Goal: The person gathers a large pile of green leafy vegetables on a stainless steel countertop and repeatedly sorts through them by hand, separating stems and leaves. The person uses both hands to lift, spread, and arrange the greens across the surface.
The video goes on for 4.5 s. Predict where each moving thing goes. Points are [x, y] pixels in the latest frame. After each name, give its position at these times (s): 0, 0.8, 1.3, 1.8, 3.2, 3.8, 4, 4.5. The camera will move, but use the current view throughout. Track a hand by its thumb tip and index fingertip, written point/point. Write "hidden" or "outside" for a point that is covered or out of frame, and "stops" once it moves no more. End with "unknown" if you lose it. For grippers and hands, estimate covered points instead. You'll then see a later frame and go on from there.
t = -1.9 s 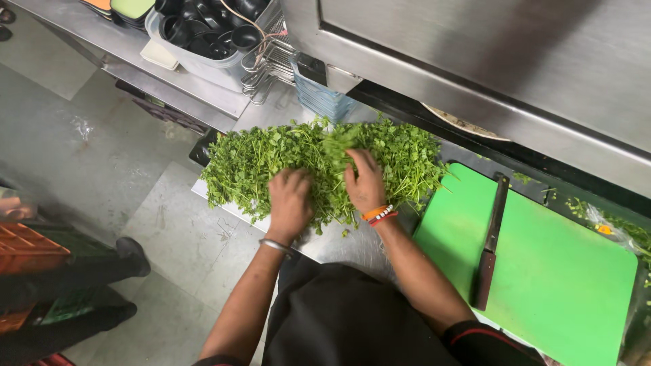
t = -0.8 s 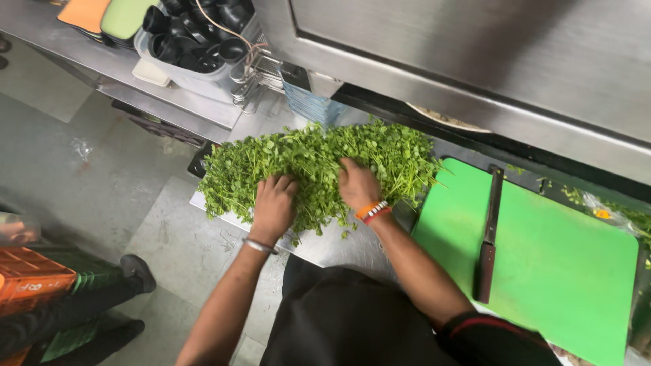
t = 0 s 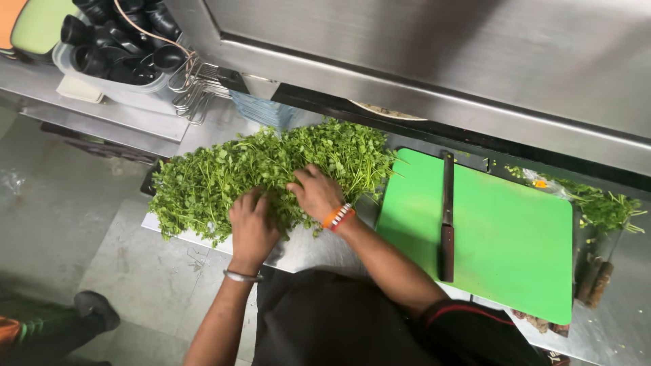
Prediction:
pile of green coriander: [271, 177] [269, 171] [266, 174] [264, 173] [259, 176] [256, 179] stops
left hand: [267, 216]/[268, 192] [291, 219]/[294, 203] [332, 207]/[335, 188] [331, 208]/[330, 190] [328, 209]/[327, 191] [326, 211]/[325, 192] [326, 210]/[325, 192] [326, 207]/[327, 184]
right hand: [292, 179]/[295, 171] [373, 166]/[374, 157] [359, 187]/[355, 177] [353, 182]/[355, 178] [362, 184]/[352, 180] [336, 184]/[336, 179] [343, 184]/[344, 179] [337, 188]/[340, 176]

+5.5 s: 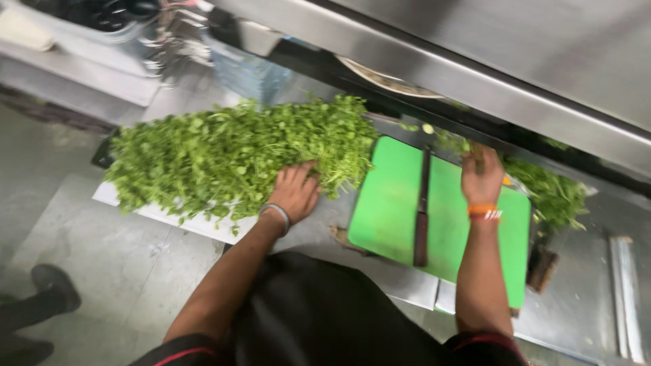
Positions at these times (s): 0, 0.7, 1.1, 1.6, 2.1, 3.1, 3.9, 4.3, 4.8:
left hand: [317, 189]/[316, 174] [325, 208]/[330, 199] [259, 233]/[257, 226] [260, 213]/[259, 203] [281, 202]/[278, 196] [301, 226]/[303, 225] [287, 218]/[290, 220] [301, 231]/[308, 229] [245, 187]/[229, 175]
right hand: [468, 158]/[473, 151] [420, 189]/[421, 183] [380, 207]/[379, 201] [360, 209]/[362, 204] [359, 210]/[360, 205] [316, 233]/[313, 227] [324, 224]/[322, 208] [324, 220]/[320, 216] [348, 174]/[348, 169]

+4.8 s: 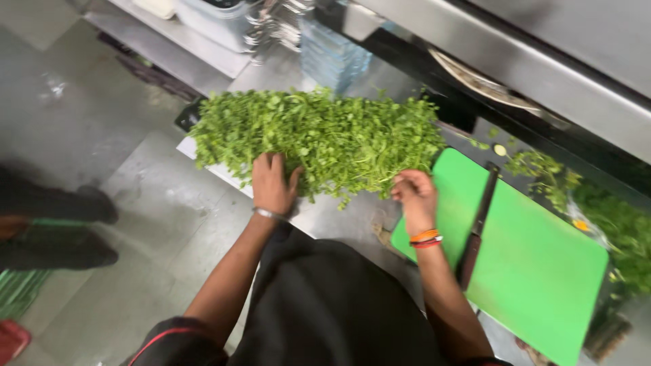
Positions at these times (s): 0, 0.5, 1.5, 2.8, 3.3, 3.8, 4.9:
left hand: [299, 173]/[287, 159] [291, 166]/[283, 149] [291, 163]/[285, 148] [298, 171]/[299, 153] [294, 166]/[289, 156] [288, 163]/[286, 154] [286, 167]/[283, 159]
right hand: [400, 180]/[400, 175] [308, 170]/[302, 166] [312, 173]/[307, 169] [338, 154]/[332, 148] [327, 159]/[329, 158] [328, 161]/[327, 160] [550, 166]/[563, 158]

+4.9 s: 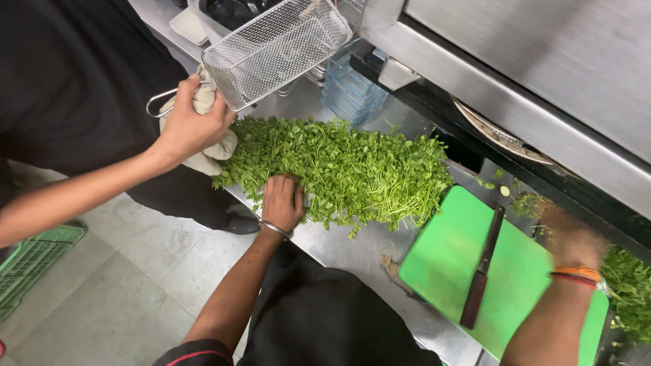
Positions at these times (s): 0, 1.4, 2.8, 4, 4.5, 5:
right hand: [553, 209]/[564, 202] [309, 181]/[309, 178] [373, 169]/[378, 163] [332, 190]/[337, 172] [351, 187]/[352, 175] [334, 216]/[331, 191]

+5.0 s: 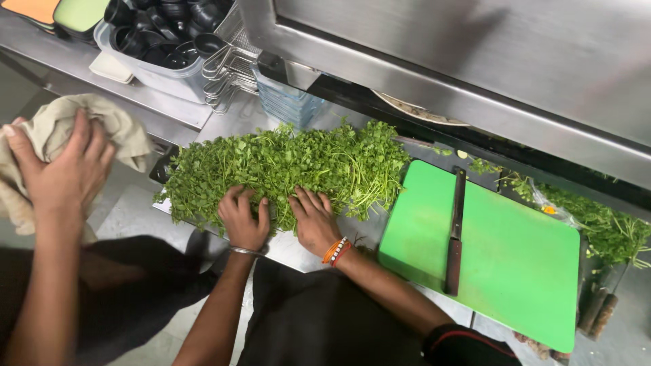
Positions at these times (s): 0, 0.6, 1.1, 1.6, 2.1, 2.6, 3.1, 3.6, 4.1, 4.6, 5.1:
left hand: [265, 200]/[253, 190] [303, 194]/[302, 182] [297, 196]/[296, 183] [295, 200]/[295, 181] [302, 200]/[293, 178] stops
right hand: [300, 222]/[291, 198] [343, 202]/[337, 194] [336, 189]/[336, 184] [360, 183]/[355, 182] [311, 183]/[317, 179] [339, 181]/[339, 182] [372, 169]/[364, 167] [352, 174]/[353, 168] [393, 166]/[391, 164] [394, 161]/[394, 159] [359, 178]/[358, 172]

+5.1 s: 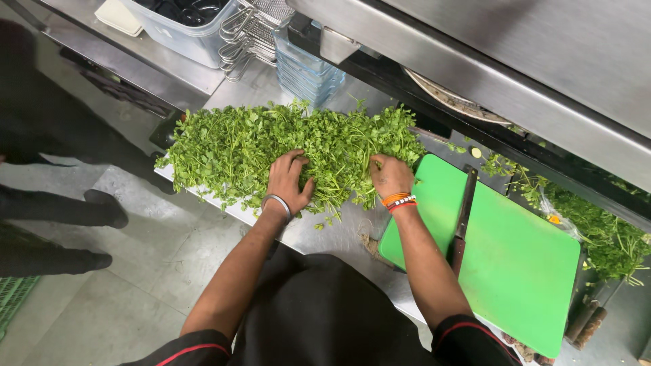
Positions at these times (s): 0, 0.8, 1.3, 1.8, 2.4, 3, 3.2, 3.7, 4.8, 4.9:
pile of green coriander: [291, 155] [290, 158] [289, 159] [291, 159] [289, 153] [289, 153] [289, 153] [278, 149] [278, 148] [292, 150]
small coriander sprig: hidden hidden [399, 184] [392, 205] [454, 213] hidden hidden hidden hidden hidden
left hand: [311, 182]/[306, 161] [310, 182]/[305, 161] [313, 181]/[303, 159] [369, 198]/[376, 174] [365, 198]/[368, 175] [365, 210]/[368, 196] [350, 217]/[352, 205] [302, 221]/[304, 211] [311, 226]/[315, 213] [312, 223]/[315, 216]
right hand: [372, 164]/[372, 158] [368, 162]/[370, 162] [402, 168]/[402, 170] [398, 191]/[399, 194] [462, 202]/[461, 198] [468, 198]/[464, 197] [425, 188]/[425, 184] [349, 158]/[354, 146] [357, 157]/[375, 139] [361, 154]/[380, 134]

